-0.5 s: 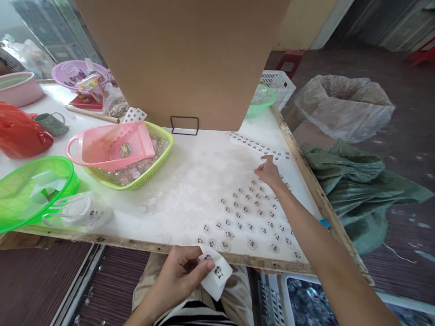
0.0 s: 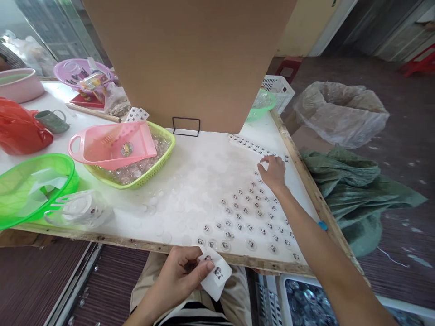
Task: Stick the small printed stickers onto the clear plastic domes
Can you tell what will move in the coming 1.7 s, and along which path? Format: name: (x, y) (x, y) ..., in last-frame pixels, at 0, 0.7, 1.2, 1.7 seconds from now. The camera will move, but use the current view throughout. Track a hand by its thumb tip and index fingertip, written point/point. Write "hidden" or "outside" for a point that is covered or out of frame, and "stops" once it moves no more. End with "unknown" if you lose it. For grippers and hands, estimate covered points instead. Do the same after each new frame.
short white sticker backing sheet: (215, 273) (216, 269) (204, 255) (203, 257)
left hand: (215, 261)/(195, 277) (216, 257)/(196, 274) (201, 243)/(191, 262) (201, 241)/(199, 247)
right hand: (258, 167)/(260, 163) (250, 177)/(249, 178) (246, 180)/(245, 183) (203, 247)/(213, 255)

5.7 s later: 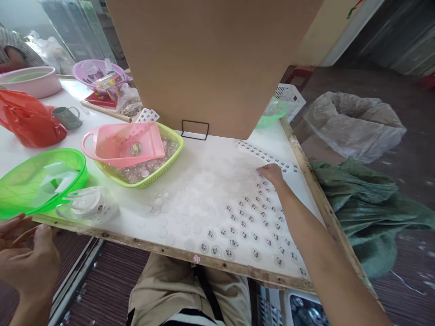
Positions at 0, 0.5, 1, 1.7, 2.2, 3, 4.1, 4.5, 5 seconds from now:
long strip of printed stickers: (265, 157) (261, 154) (263, 155) (269, 174) (211, 208) (124, 275) (71, 322) (102, 310) (163, 280)
right hand: (258, 170)/(260, 172) (274, 165)/(276, 163) (280, 168)/(282, 169) (279, 176)/(275, 174) (235, 200)/(233, 197) (182, 247)/(180, 236) (144, 267)/(147, 264) (168, 253)/(167, 257) (177, 241)/(183, 214)

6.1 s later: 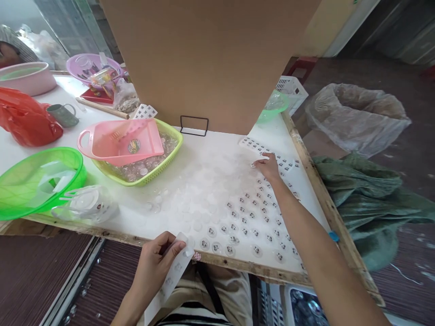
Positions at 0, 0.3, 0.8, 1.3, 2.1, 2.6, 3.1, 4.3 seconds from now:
long strip of printed stickers: (171, 279) (171, 276) (171, 275) (170, 274) (170, 275) (159, 282) (172, 272) (184, 254)
left hand: (181, 241)/(174, 255) (182, 239)/(175, 254) (181, 240)/(173, 254) (180, 240)/(173, 254) (181, 239)/(174, 254) (170, 224)/(169, 237) (184, 234)/(187, 232) (182, 237)/(182, 243)
right hand: (255, 163)/(262, 156) (253, 165)/(257, 155) (257, 167)/(258, 169) (255, 170)/(256, 173) (253, 173)/(255, 170) (184, 237)/(179, 216) (180, 231)/(184, 222) (198, 234)/(196, 237)

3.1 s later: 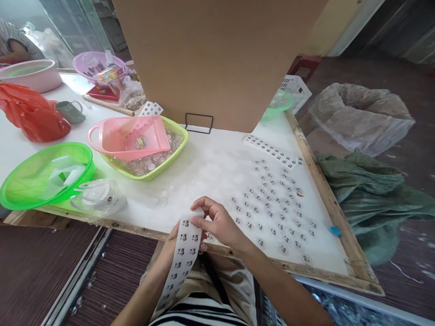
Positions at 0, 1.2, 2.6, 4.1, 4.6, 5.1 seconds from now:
long strip of printed stickers: (182, 258) (193, 241) (195, 249) (199, 247) stops
left hand: (192, 224)/(194, 223) (191, 226)/(190, 232) (194, 233)/(190, 244) (197, 232)/(192, 243) (199, 229)/(195, 240) (197, 230)/(194, 240)
right hand: (190, 219)/(192, 212) (206, 223)/(204, 226) (254, 174)/(264, 168) (256, 184)/(258, 181) (203, 238)/(208, 235) (207, 233)/(206, 230)

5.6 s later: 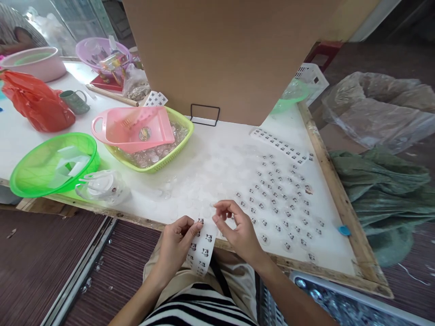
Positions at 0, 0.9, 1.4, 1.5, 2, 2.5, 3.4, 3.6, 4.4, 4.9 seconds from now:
left hand: (201, 223)/(194, 237) (199, 226)/(199, 235) (200, 225)/(199, 234) (200, 225)/(199, 234) (198, 225)/(198, 233) (199, 223)/(197, 233) (201, 220)/(200, 228) (201, 220)/(199, 229) (200, 223)/(196, 236) (200, 222)/(195, 235)
right hand: (215, 217)/(214, 210) (250, 178)/(259, 170) (250, 181)/(250, 171) (250, 180)/(253, 170) (255, 173)/(255, 175) (254, 173)/(256, 171) (212, 220)/(212, 219) (218, 216)/(219, 219) (243, 176)/(252, 168) (242, 180)/(241, 171)

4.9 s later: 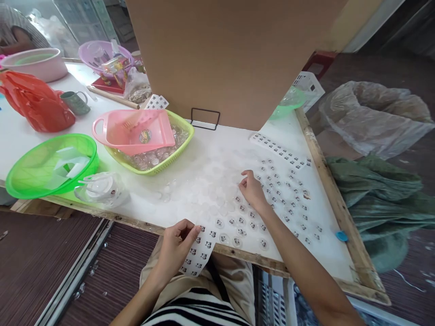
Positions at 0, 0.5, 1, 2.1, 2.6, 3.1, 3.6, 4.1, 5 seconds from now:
right hand: (242, 185)/(240, 175) (236, 184)/(235, 185) (234, 188)/(233, 186) (210, 226)/(211, 228) (207, 218)/(210, 204) (232, 192)/(238, 184) (230, 195)/(229, 185) (233, 202)/(233, 204) (230, 203)/(231, 206)

